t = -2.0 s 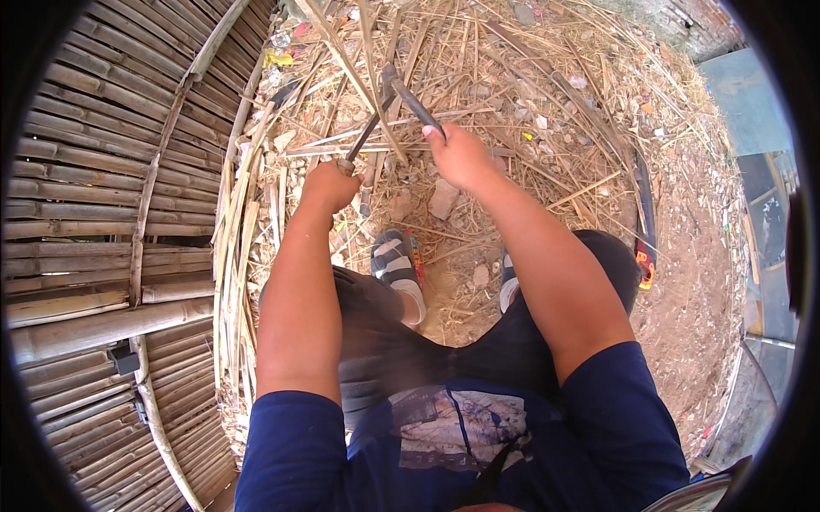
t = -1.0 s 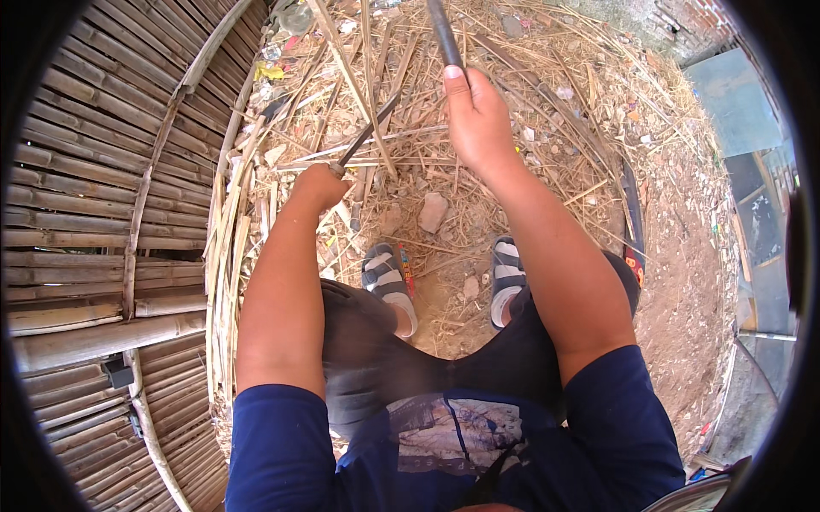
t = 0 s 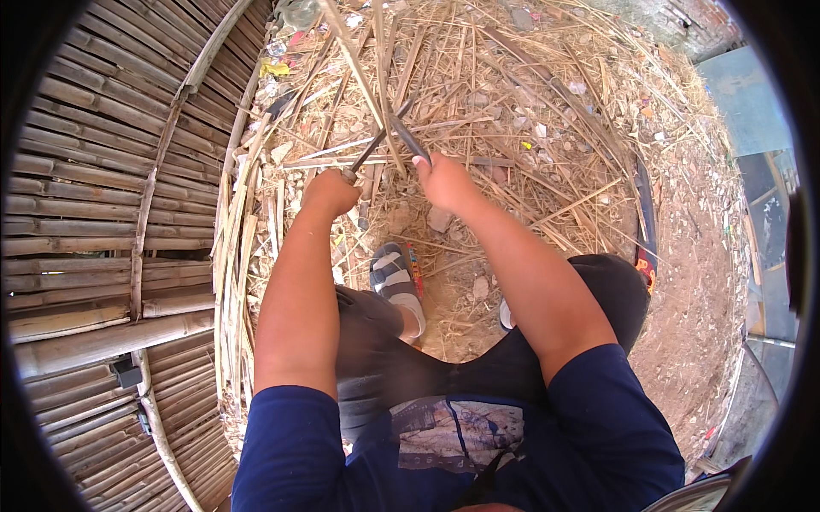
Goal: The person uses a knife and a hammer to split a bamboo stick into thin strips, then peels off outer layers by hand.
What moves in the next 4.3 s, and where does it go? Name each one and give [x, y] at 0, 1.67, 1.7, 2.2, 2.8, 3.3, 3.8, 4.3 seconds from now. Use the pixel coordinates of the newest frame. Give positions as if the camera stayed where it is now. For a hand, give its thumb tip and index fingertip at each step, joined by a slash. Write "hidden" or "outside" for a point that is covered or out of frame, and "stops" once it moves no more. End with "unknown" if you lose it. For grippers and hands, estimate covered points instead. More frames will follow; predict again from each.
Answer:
long knife with wooden handle: [370, 148] [372, 155] [372, 155] [368, 160] [365, 162] [370, 164] [382, 161] [377, 163]
dark-handled hammer: [409, 138] [422, 60] [427, 60] [408, 112] [425, 183] [443, 73] [442, 172] [464, 78]
split bamboo strip: [354, 64] [357, 78] [357, 78] [333, 80] [300, 79] [336, 89] [360, 88] [366, 94]
split bamboo strip: [381, 61] [383, 76] [383, 76] [359, 71] [330, 76] [360, 86] [393, 86] [391, 93]
left hand: [358, 192]/[341, 188] [360, 196]/[348, 193] [360, 196]/[348, 194] [355, 202]/[347, 200] [356, 204]/[344, 203] [361, 202]/[350, 202] [374, 198]/[357, 195] [364, 199]/[349, 193]
right hand: [420, 156]/[430, 169] [429, 96]/[426, 116] [431, 100]/[428, 119] [420, 133]/[426, 153] [438, 192]/[452, 201] [441, 116]/[443, 131] [451, 180]/[464, 195] [466, 105]/[458, 132]

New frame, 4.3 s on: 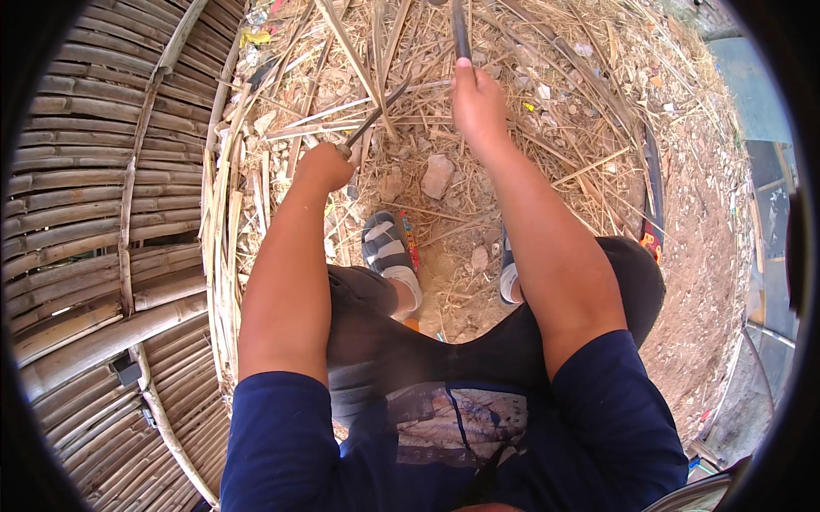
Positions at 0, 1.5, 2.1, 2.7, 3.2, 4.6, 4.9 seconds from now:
dark-handled hammer: [460, 32] [414, 110] [412, 121] [415, 96] [421, 50] [414, 70] [427, 57]
split bamboo strip: [350, 54] [359, 60] [361, 62] [359, 61] [352, 60] [340, 40] [353, 47]
split bamboo strip: [378, 51] [383, 54] [389, 55] [387, 52] [382, 55] [379, 33] [386, 39]
left hand: [352, 166]/[336, 160] [358, 166]/[342, 163] [358, 171]/[343, 168] stops
right hand: [462, 61]/[453, 91] [427, 124]/[440, 140] [420, 129]/[431, 143] [425, 122]/[433, 137] [425, 92]/[424, 109] [420, 100]/[420, 123] [426, 95]/[425, 112]

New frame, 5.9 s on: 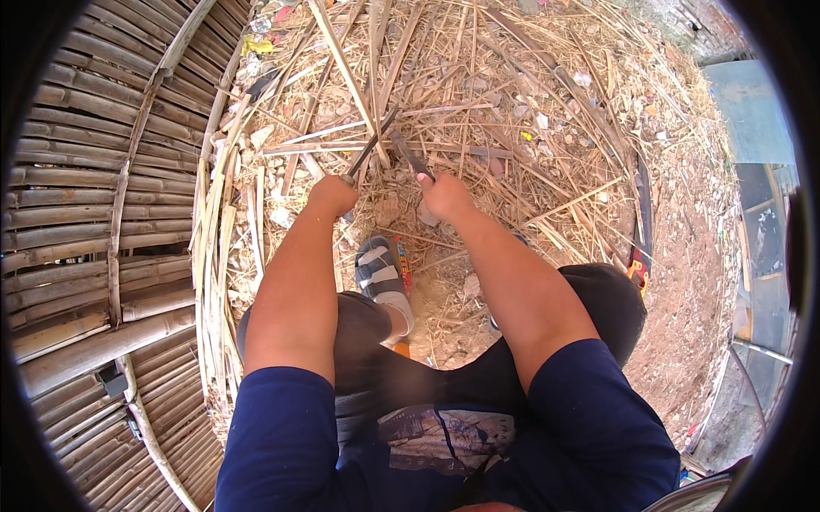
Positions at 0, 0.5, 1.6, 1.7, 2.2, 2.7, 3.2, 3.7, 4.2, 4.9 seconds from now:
long knife with wooden handle: [366, 151] [366, 156] [365, 159] [368, 159] [368, 160] [369, 162] stops
dark-handled hammer: [413, 159] [424, 98] [403, 114] [417, 72] [413, 182] [423, 90] [417, 138] [400, 161] [417, 104] [415, 140]
split bamboo strip: [345, 69] [354, 77] [342, 76] [348, 78] [338, 80] [346, 82] [331, 83] [321, 83] [329, 88] [336, 91]
split bamboo strip: [374, 67] [383, 73] [372, 73] [382, 76] [373, 77] [380, 80] [369, 79] [371, 79] [367, 81] [374, 88]
left hand: [350, 193]/[347, 197] [349, 195]/[343, 199] [352, 201]/[344, 202] [354, 201]/[346, 204] [353, 204]/[347, 208] stops
right hand: [423, 173]/[435, 184] [427, 135]/[427, 150] [415, 135]/[421, 153] [421, 104]/[422, 126] [424, 190]/[434, 202] [418, 128]/[421, 140] [424, 159]/[430, 177] [407, 176]/[418, 188] [415, 141]/[417, 157] [421, 165]/[425, 178]

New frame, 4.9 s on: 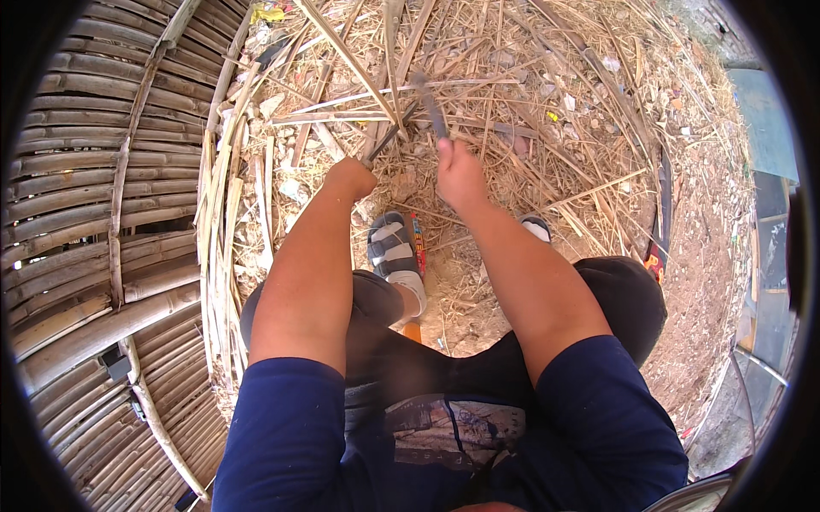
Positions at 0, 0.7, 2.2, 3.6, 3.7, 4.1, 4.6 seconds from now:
long knife with wooden handle: [386, 140] [377, 138] [389, 149] [387, 152] [384, 150] [385, 142] [417, 154]
dark-handled hammer: [434, 113] [445, 54] [431, 141] [443, 109] [443, 109] [456, 100] [491, 100]
split bamboo strip: [350, 59] [351, 62] [376, 69] [376, 73] [373, 75] [381, 74] [420, 77]
split bamboo strip: [391, 56] [380, 62] [409, 66] [417, 70] [401, 72] [399, 72] [437, 78]
left hand: [365, 182]/[359, 187] [369, 175]/[349, 181] [370, 184]/[365, 190] [373, 189]/[355, 190] [372, 187]/[355, 190] [371, 179]/[353, 180] [398, 191]/[378, 186]
right hand: [440, 139]/[444, 153] [452, 88]/[440, 112] [441, 150]/[449, 162] [452, 130]/[450, 151] [452, 131]/[450, 152] [461, 125]/[457, 148] [493, 126]/[482, 147]

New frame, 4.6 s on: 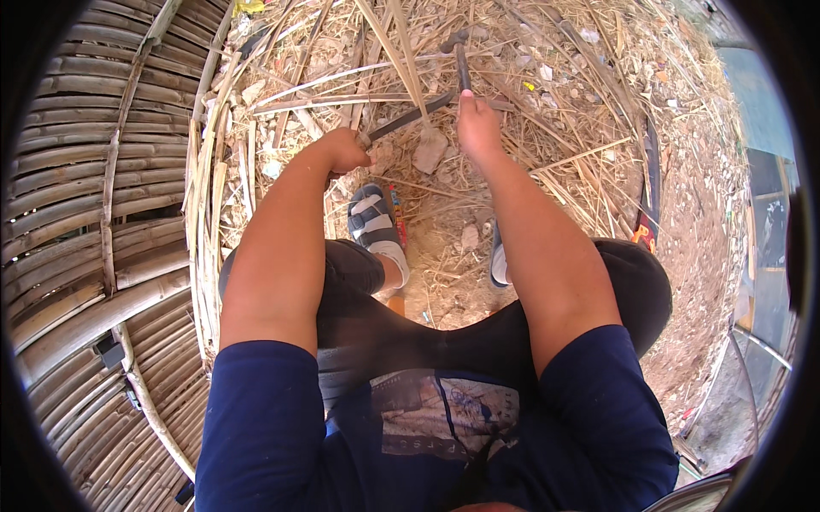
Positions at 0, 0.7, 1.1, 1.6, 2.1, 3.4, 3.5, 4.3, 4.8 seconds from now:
long knife with wooden handle: [391, 125] [394, 131] [398, 128] [398, 130] [398, 128] [406, 128] [407, 128] [408, 133] [406, 135]
dark-handled hammer: [463, 69] [507, 50] [463, 104] [455, 110] [449, 118] [465, 93] [487, 59] [456, 133] [488, 79]
split bamboo strip: [391, 51] [392, 54] [386, 48] [383, 47] [380, 50] [403, 55] [413, 58] [412, 64] [403, 67]
split bamboo strip: [407, 51] [411, 53] [418, 47] [422, 46] [410, 48] [440, 50] [443, 54] [444, 60] [429, 65]
left hand: [373, 162]/[354, 158] [364, 169]/[355, 175] [363, 166]/[364, 167] [366, 167]/[367, 164] [367, 169]/[368, 169] [377, 164]/[374, 167] stops
right hand: [465, 94]/[456, 116] [490, 86]/[483, 104] [473, 123]/[476, 141] [465, 127]/[470, 143] [460, 136]/[465, 153] [472, 112]/[470, 132] [485, 92]/[475, 112] [466, 140]/[472, 155] [479, 111]/[475, 130]

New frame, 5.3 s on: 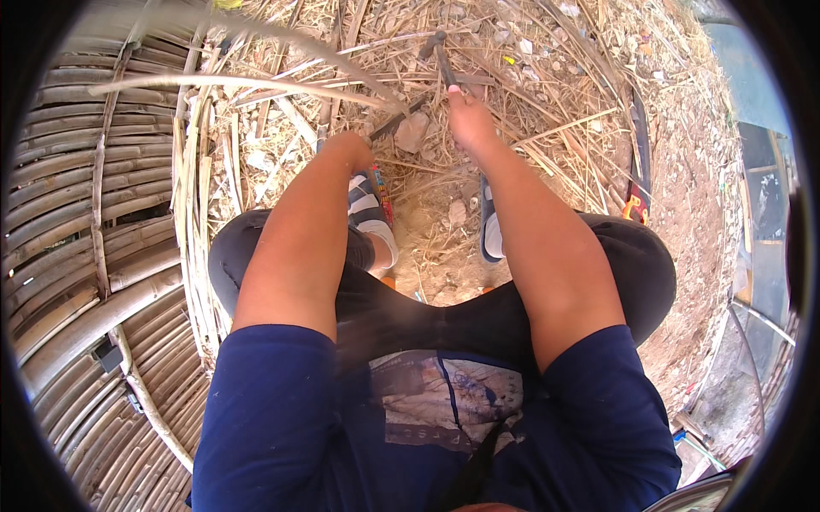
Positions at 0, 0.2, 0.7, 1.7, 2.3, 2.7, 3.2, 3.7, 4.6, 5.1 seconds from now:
long knife with wooden handle: [388, 125] [390, 122] [392, 119] [385, 122] [397, 78] outside outside outside outside outside
dark-handled hammer: [445, 67] [447, 72] [477, 97] [471, 118] stops
split bamboo strip: [250, 84] [276, 116] [276, 116] [276, 116] [276, 116] [276, 116] [276, 116] [276, 116] [260, 103] [170, 82]
split bamboo strip: [301, 41] [225, 235] [267, 263] [264, 246] hidden [617, 60] [617, 60] hidden hidden hidden
left hand: [362, 161]/[357, 162] [378, 154]/[356, 169] [393, 128]/[355, 174] [379, 140]/[351, 168] [393, 98]/[366, 124] [379, 1]/[406, 34] [491, 21]/[480, 32] [299, 115]/[301, 125] [251, 105]/[246, 113] [194, 75]/[198, 73]
right hand: [452, 93]/[449, 115] [452, 95]/[448, 118] [469, 112]/[469, 129] [382, 140]/[377, 129] outside [501, 32]/[508, 48] [478, 82]/[475, 72] [595, 57]/[586, 58] [542, 34]/[538, 41] [536, 29]/[534, 35]

